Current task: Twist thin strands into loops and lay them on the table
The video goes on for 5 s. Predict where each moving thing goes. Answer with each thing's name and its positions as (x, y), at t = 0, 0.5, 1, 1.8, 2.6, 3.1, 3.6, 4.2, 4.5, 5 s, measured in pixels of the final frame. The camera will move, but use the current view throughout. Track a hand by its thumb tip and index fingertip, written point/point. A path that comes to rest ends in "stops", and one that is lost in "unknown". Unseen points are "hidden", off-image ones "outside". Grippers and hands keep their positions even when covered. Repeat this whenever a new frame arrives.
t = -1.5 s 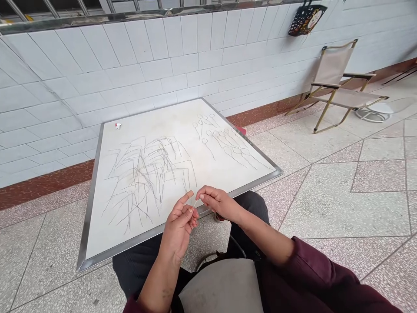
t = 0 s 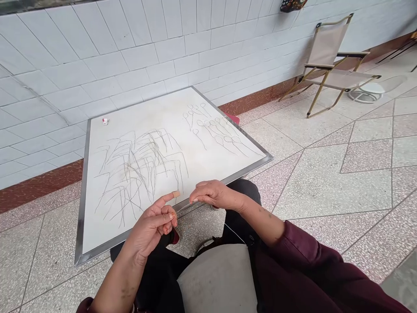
thin wire strand: (194, 206) (202, 196) (201, 196) (201, 200) (208, 215) (212, 217) (216, 215) (215, 218) (208, 210) (215, 215)
left hand: (179, 212)/(181, 194) (168, 195)/(158, 177) (186, 203)/(188, 184) (187, 203)/(186, 178) (184, 199)/(186, 179) (186, 197)/(191, 179) (187, 198)/(191, 180) (186, 197)/(190, 180) (191, 199)/(195, 184) (189, 195)/(194, 179)
right hand: (194, 200)/(189, 206) (198, 189)/(194, 193) (200, 191)/(195, 197) (199, 195)/(195, 200) (195, 200)/(194, 201) (195, 198)/(193, 202) (199, 198)/(198, 203) (198, 198)/(196, 199) (196, 199)/(195, 200) (202, 195)/(197, 197)

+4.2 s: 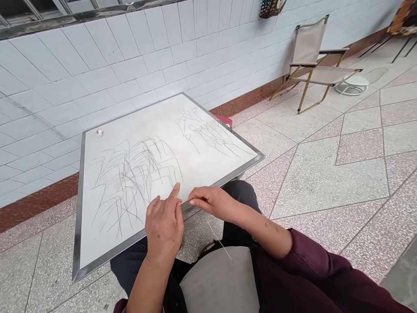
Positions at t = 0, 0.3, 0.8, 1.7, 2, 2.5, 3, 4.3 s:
thin wire strand: (207, 221) (200, 214) (207, 218) (200, 206) (200, 206) (197, 204) (192, 204) (186, 205)
left hand: (177, 203)/(180, 185) (182, 204)/(185, 189) (180, 201)/(184, 184) (185, 199)/(189, 181) (185, 201)/(191, 183) (186, 204)/(190, 186) (185, 206)/(185, 186) (173, 212)/(175, 192)
right hand: (190, 202)/(189, 204) (188, 203)/(188, 205) (194, 199)/(190, 202) (197, 197)/(195, 201) (197, 197)/(195, 201) (197, 197)/(195, 201) (193, 201)/(188, 202) (195, 197)/(193, 201)

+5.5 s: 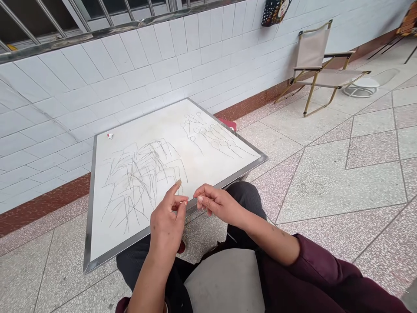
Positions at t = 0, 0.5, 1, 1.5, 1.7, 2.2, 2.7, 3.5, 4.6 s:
left hand: (184, 201)/(180, 182) (186, 201)/(187, 183) (187, 199)/(187, 181) (184, 197)/(186, 180) (182, 197)/(184, 180) (183, 197)/(183, 180) (180, 197)/(180, 181) (190, 202)/(183, 187) (184, 199)/(172, 185)
right hand: (197, 199)/(194, 200) (196, 203)/(194, 202) (198, 204)/(193, 204) (194, 208)/(192, 206) (193, 209)/(191, 206) (198, 205)/(195, 209) (196, 205)/(194, 211) (191, 207)/(190, 212) (190, 209)/(186, 211)

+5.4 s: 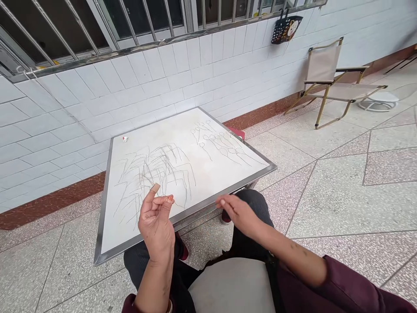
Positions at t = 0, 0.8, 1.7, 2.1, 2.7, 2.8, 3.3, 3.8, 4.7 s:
thin wire strand: (195, 203) (186, 206) (186, 208) (185, 209) (183, 215) (184, 217) (192, 217) (201, 209) (206, 190)
left hand: (171, 196)/(156, 185) (180, 198)/(169, 187) (180, 200)/(165, 187) (179, 201)/(164, 188) (161, 194)/(146, 184) (157, 193)/(141, 184) (172, 193)/(159, 182) (195, 208)/(191, 197) (201, 219)/(200, 212)
right hand: (215, 207)/(214, 214) (192, 210)/(190, 215) (191, 213)/(188, 217) (191, 214)/(188, 218) (195, 223)/(195, 230) (197, 228)/(198, 236) (186, 211)/(186, 208) (194, 189)/(195, 193) (203, 172)/(203, 176)

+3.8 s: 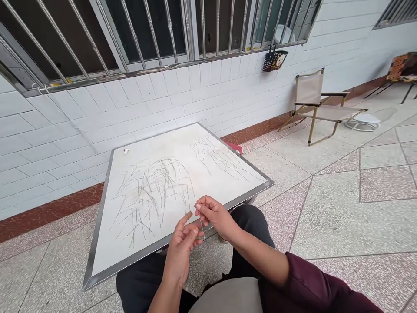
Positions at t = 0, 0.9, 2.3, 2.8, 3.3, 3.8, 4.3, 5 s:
thin wire strand: (202, 226) (206, 205) (198, 187) stops
thin looped wire strand: (203, 163) (203, 163) (203, 163) (205, 163) (203, 171) (209, 213) (198, 221) (199, 230)
left hand: (196, 225)/(192, 213) (202, 236)/(201, 229) unknown
right hand: (196, 205)/(197, 209) (204, 188)/(204, 191) (198, 180)/(196, 184) (206, 164)/(206, 165) (205, 170)/(204, 173) (200, 203)/(202, 210) (199, 223)/(199, 218) (206, 216)/(200, 213)

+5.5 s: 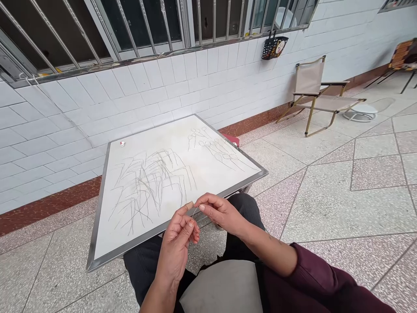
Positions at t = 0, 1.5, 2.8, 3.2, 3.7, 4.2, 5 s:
right hand: (199, 207)/(195, 208) (201, 208)/(201, 212) (200, 218)/(197, 219) (200, 218)/(196, 222) (203, 220)/(194, 225) (202, 223)/(196, 228) (201, 217)/(197, 219)

